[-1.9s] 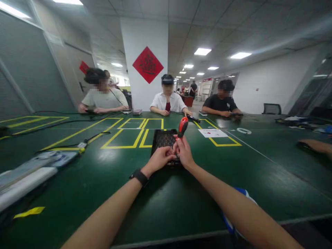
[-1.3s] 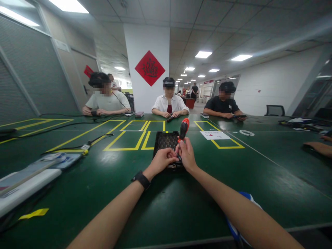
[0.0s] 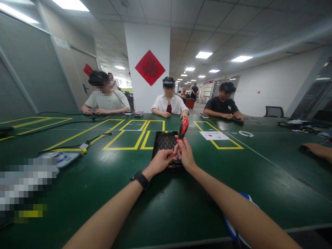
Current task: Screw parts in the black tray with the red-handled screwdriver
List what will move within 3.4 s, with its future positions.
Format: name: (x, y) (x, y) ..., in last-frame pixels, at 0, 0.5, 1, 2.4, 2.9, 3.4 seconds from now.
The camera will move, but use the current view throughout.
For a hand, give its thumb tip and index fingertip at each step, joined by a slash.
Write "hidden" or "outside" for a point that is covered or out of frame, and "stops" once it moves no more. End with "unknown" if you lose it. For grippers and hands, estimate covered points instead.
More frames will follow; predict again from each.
red-handled screwdriver: (181, 137) (180, 138) (179, 136) (150, 148) stops
black tray: (168, 147) (168, 147) (168, 147) (215, 149) (233, 155) (253, 162)
small wooden brush: hidden hidden hidden (231, 166) (231, 166) (272, 178)
left hand: (177, 159)/(176, 160) (177, 159)/(176, 160) (176, 151)/(173, 154) (150, 153)/(147, 156) stops
right hand: (181, 141)/(177, 137) (181, 141)/(177, 138) (181, 139)/(176, 136) (230, 145)/(231, 146) unknown

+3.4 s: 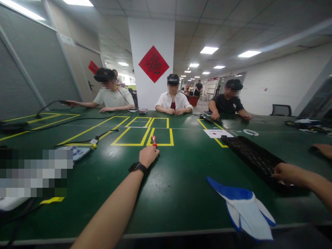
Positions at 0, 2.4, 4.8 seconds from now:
small wooden brush: (275, 176) (283, 181) hidden
right hand: (272, 174)/(277, 180) (282, 175)/(283, 176) unknown

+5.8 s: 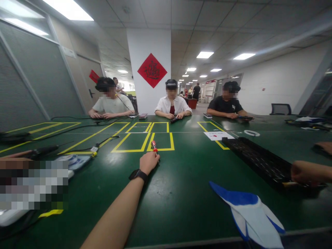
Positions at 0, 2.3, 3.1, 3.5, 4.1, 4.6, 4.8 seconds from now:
red-handled screwdriver: (155, 149) (154, 150) (152, 150) (175, 142) (194, 152) stops
black tray: (260, 163) hidden (176, 156) stops
small wooden brush: (290, 184) (176, 159) stops
left hand: (159, 156)/(156, 160) (159, 155)/(156, 159) (156, 151)/(155, 156) (179, 149)/(175, 151) (161, 151)/(161, 149) stops

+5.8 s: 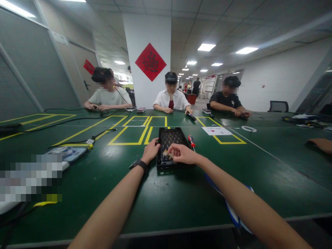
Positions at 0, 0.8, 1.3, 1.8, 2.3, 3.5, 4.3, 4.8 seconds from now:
small wooden brush: (168, 154) (181, 141) (168, 160) stops
right hand: (175, 160)/(170, 155) (179, 140)/(177, 136) (172, 159)/(167, 159) (172, 162)/(169, 161) stops

